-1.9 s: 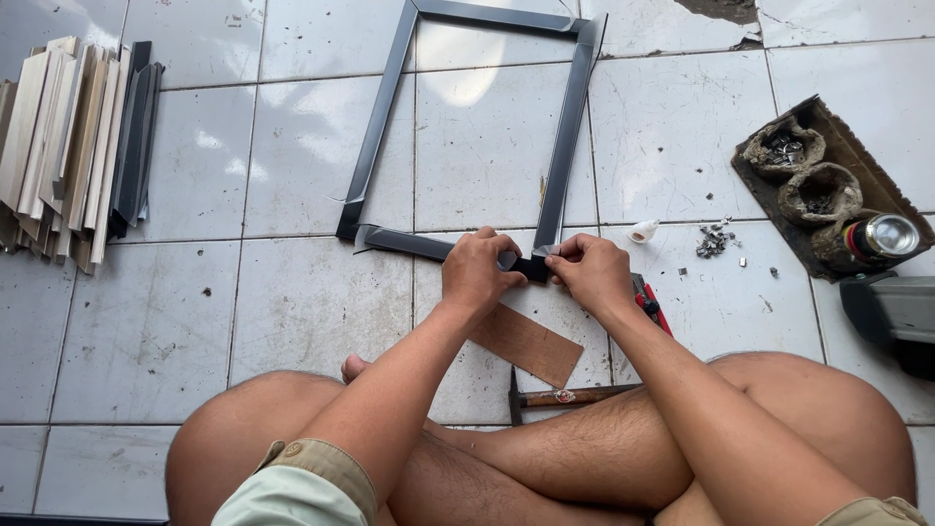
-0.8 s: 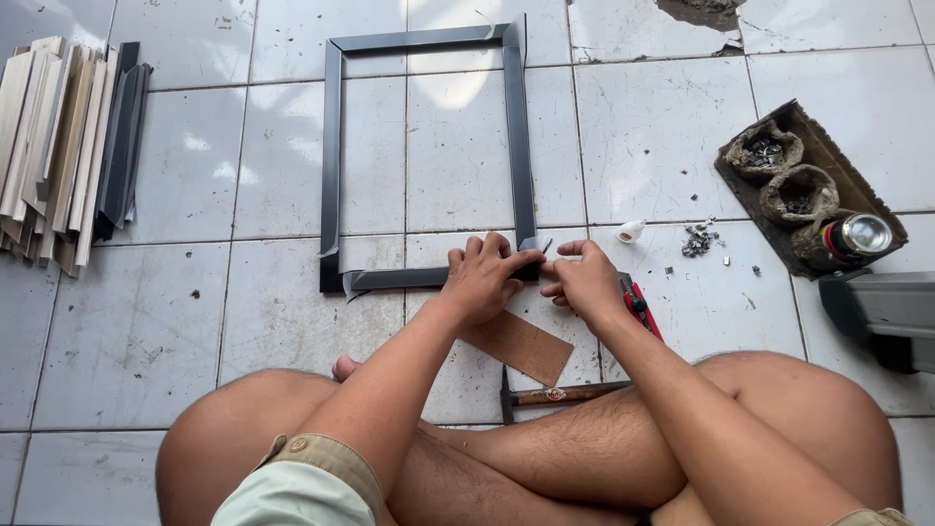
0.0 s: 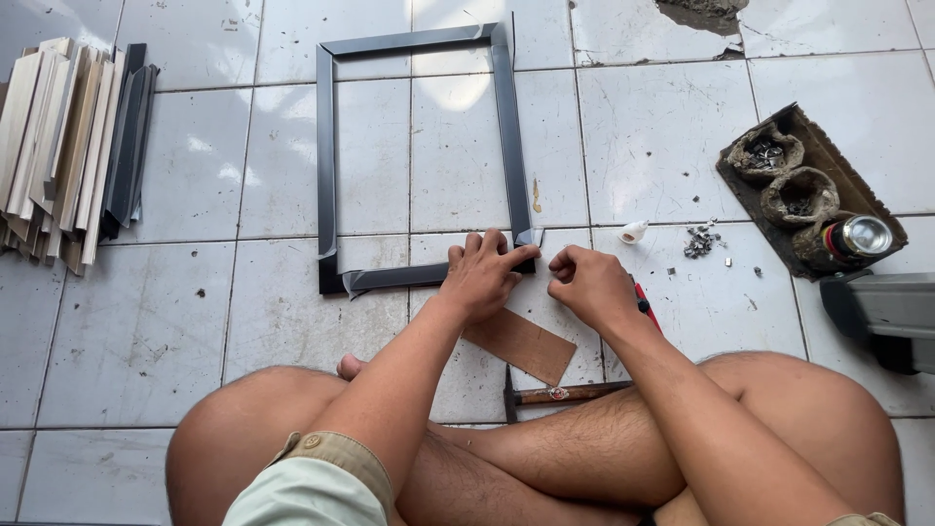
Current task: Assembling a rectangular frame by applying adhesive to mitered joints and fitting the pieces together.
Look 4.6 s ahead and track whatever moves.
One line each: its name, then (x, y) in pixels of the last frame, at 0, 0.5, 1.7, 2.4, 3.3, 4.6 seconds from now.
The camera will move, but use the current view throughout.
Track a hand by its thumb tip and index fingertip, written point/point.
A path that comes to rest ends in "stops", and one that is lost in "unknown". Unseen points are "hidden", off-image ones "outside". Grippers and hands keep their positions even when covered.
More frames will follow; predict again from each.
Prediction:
dark rectangular picture frame: (422, 161) (404, 167) (376, 187) (375, 189) (380, 183) (413, 164)
red utility knife: (643, 302) hidden (521, 294) (517, 297) (611, 338) (633, 335)
left hand: (515, 270)/(536, 245) (511, 268)/(528, 241) (507, 259)/(516, 231) (507, 259)/(516, 231) (504, 261)/(521, 238) (511, 266)/(533, 249)
right hand: (555, 285)/(558, 274) (596, 276)/(595, 263) (525, 287)/(530, 306) (525, 289)/(530, 308) (619, 339)/(624, 326) (663, 228)/(666, 220)

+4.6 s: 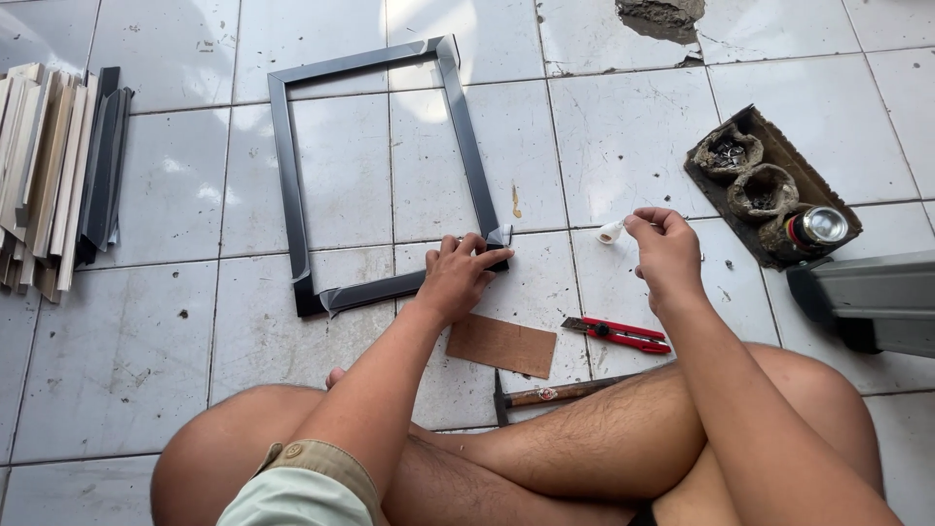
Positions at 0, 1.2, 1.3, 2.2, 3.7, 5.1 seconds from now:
small white glue bottle: (612, 231) (534, 272) (532, 273) (527, 272) (601, 223) (592, 230)
right hand: (632, 226)/(635, 218) (539, 281)/(540, 270) (538, 281)/(538, 270) (532, 280)/(535, 272) (592, 237)/(612, 206) (549, 244)/(541, 275)

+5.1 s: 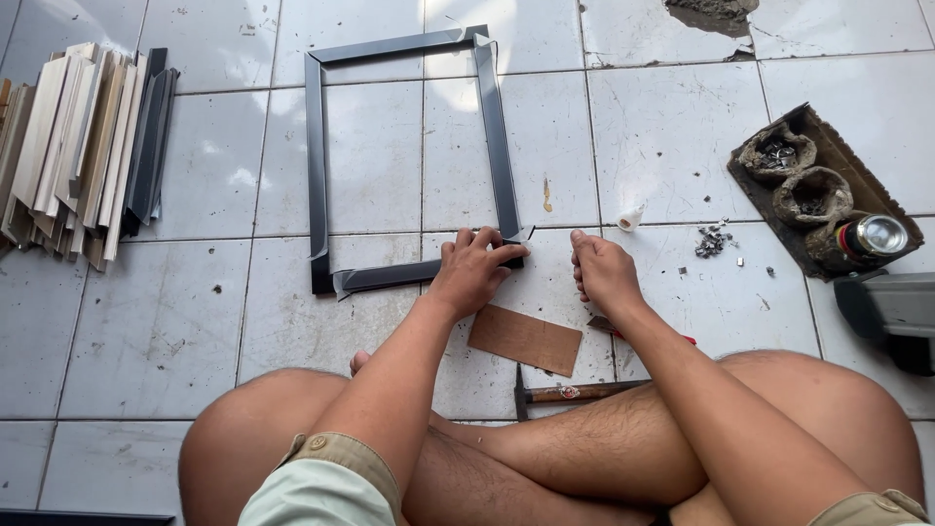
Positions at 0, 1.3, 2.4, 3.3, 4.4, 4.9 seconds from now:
dark rectangular picture frame: (413, 158) (399, 154) (379, 260) (416, 176) (400, 185) (403, 184)
left hand: (503, 267)/(523, 251) (409, 250)/(381, 271) (449, 149)/(390, 127) (537, 245)/(545, 191) (490, 280)/(489, 258) (502, 282)/(503, 261)
right hand: (580, 237)/(570, 269) (558, 254)/(553, 250) (550, 253)/(545, 250) (567, 246)/(562, 242) (551, 287)/(546, 283) (547, 274)/(548, 279)

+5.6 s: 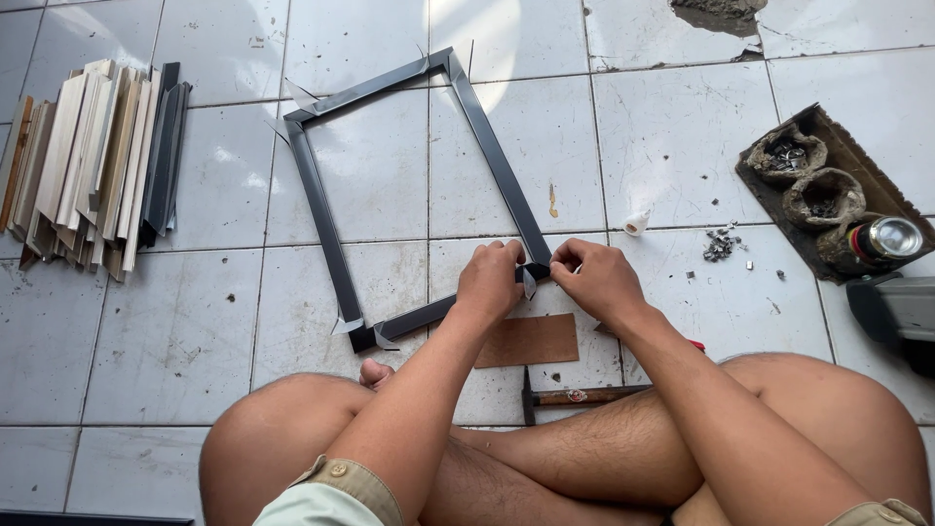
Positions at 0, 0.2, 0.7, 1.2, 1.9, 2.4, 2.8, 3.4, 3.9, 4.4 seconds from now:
left hand: (514, 288)/(516, 263) (520, 289)/(521, 250) (523, 291)/(541, 252) (520, 292)/(541, 251) (519, 294)/(537, 252) (518, 299)/(534, 241) (545, 282)/(511, 265) (531, 285)/(516, 269) (530, 271)/(516, 261) (541, 285)/(515, 264)

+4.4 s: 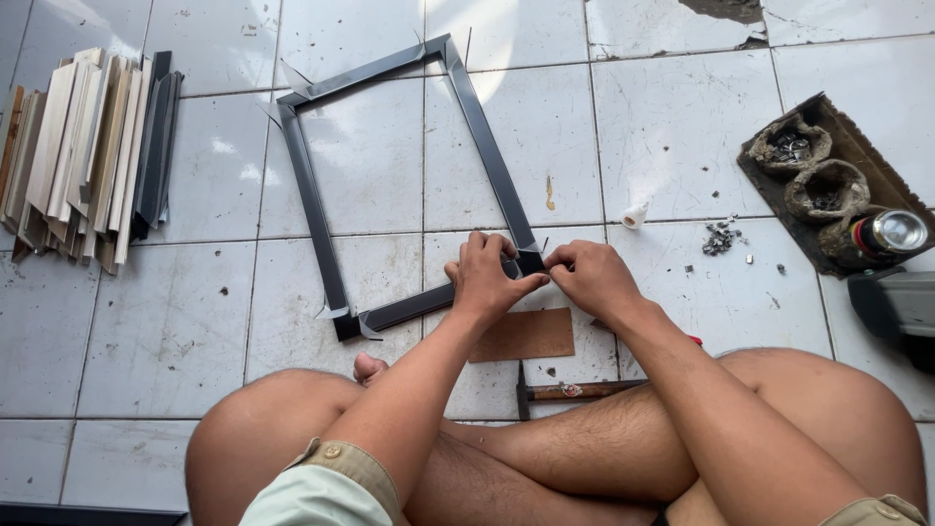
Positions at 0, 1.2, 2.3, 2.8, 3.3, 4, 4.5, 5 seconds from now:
left hand: (539, 276)/(513, 255) (527, 276)/(537, 252) stops
right hand: (561, 268)/(550, 270) (562, 287)/(546, 264) (565, 287)/(550, 268) (567, 297)/(545, 269) (570, 297)/(547, 271) (562, 275)/(559, 265) (560, 265)/(556, 258) (555, 269)/(552, 266)

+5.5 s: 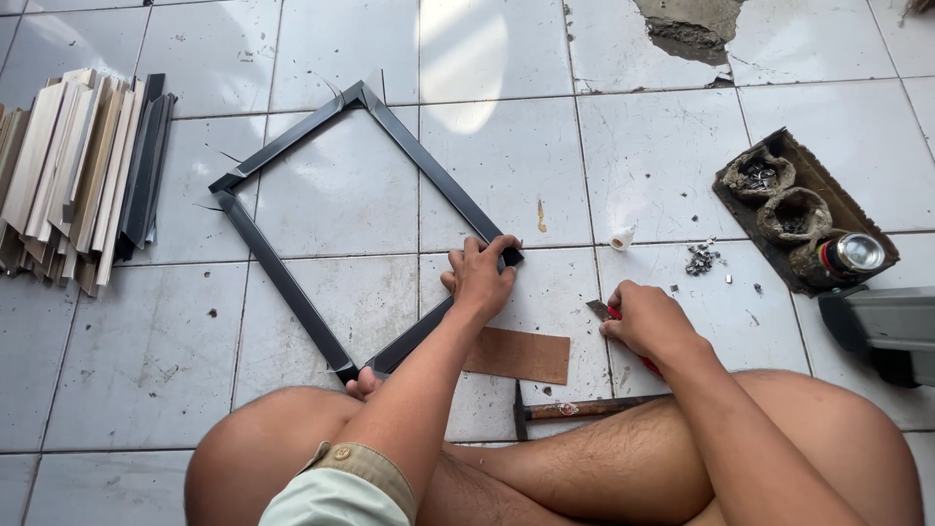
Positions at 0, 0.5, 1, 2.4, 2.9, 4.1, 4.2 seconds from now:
dark rectangular picture frame: (362, 231) (363, 234) (363, 233) (363, 233) (362, 233) (404, 190) (403, 190)
red utility knife: (619, 323) (561, 287) (536, 279) (526, 288) (524, 292) (580, 340) (580, 340)
left hand: (509, 272)/(515, 248) (508, 267)/(514, 244) (505, 269)/(512, 246) (506, 269)/(510, 247) (506, 269)/(511, 248) (509, 285)/(529, 260) (509, 285)/(529, 260)
right hand: (611, 332)/(617, 313) (559, 292)/(569, 287) (536, 292)/(545, 293) (524, 299)/(535, 302) (523, 298)/(530, 302) (561, 283)/(551, 258) (559, 284)/(552, 256)

